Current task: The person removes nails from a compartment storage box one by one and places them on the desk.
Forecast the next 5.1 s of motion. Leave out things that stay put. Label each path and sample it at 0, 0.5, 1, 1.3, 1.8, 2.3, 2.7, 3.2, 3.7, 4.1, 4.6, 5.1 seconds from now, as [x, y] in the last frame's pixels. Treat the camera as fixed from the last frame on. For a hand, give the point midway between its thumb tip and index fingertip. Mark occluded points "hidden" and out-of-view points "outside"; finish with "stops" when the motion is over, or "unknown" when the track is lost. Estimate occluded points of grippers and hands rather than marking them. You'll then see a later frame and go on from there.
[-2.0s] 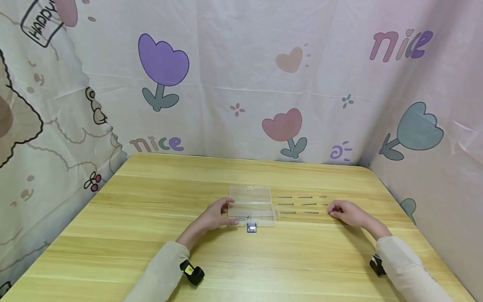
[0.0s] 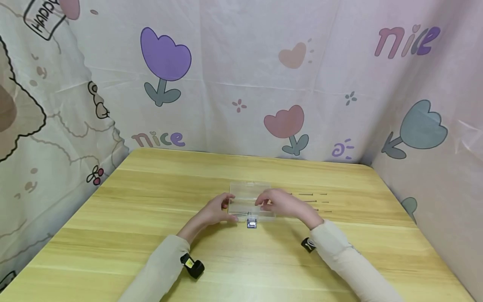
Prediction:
long metal nail: hidden hidden hidden hidden [237, 214] [238, 214] [245, 200] [267, 194] [287, 187] [307, 182] [329, 190] [339, 195]
right hand: [255, 209] [240, 212] [237, 217] [235, 217] [237, 217] [237, 217] [244, 202] [268, 195] [287, 188] [305, 184] [329, 192] [339, 197]

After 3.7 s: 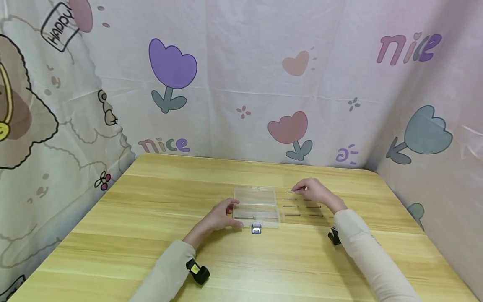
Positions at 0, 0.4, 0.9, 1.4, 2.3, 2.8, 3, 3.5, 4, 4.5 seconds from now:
long metal nail: [291, 191] [311, 187] [333, 194] [343, 200] stops
right hand: [291, 193] [309, 189] [334, 197] [343, 203] [344, 203] [342, 199] [330, 196] [277, 205] [246, 217] [242, 221]

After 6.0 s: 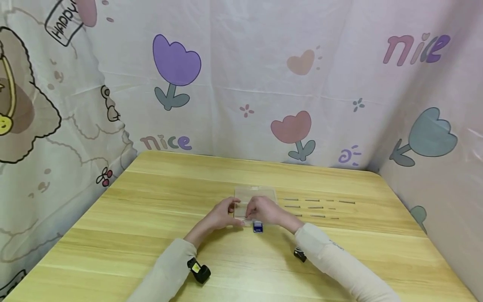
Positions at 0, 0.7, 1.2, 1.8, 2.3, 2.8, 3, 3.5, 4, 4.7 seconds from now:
long metal nail: [244, 216] [259, 202] [295, 199] [331, 202] [346, 206] [350, 210] stops
right hand: [242, 220] [259, 203] [296, 200] [331, 205] [346, 210] [351, 213] [351, 213] [352, 214] [352, 212] [337, 206]

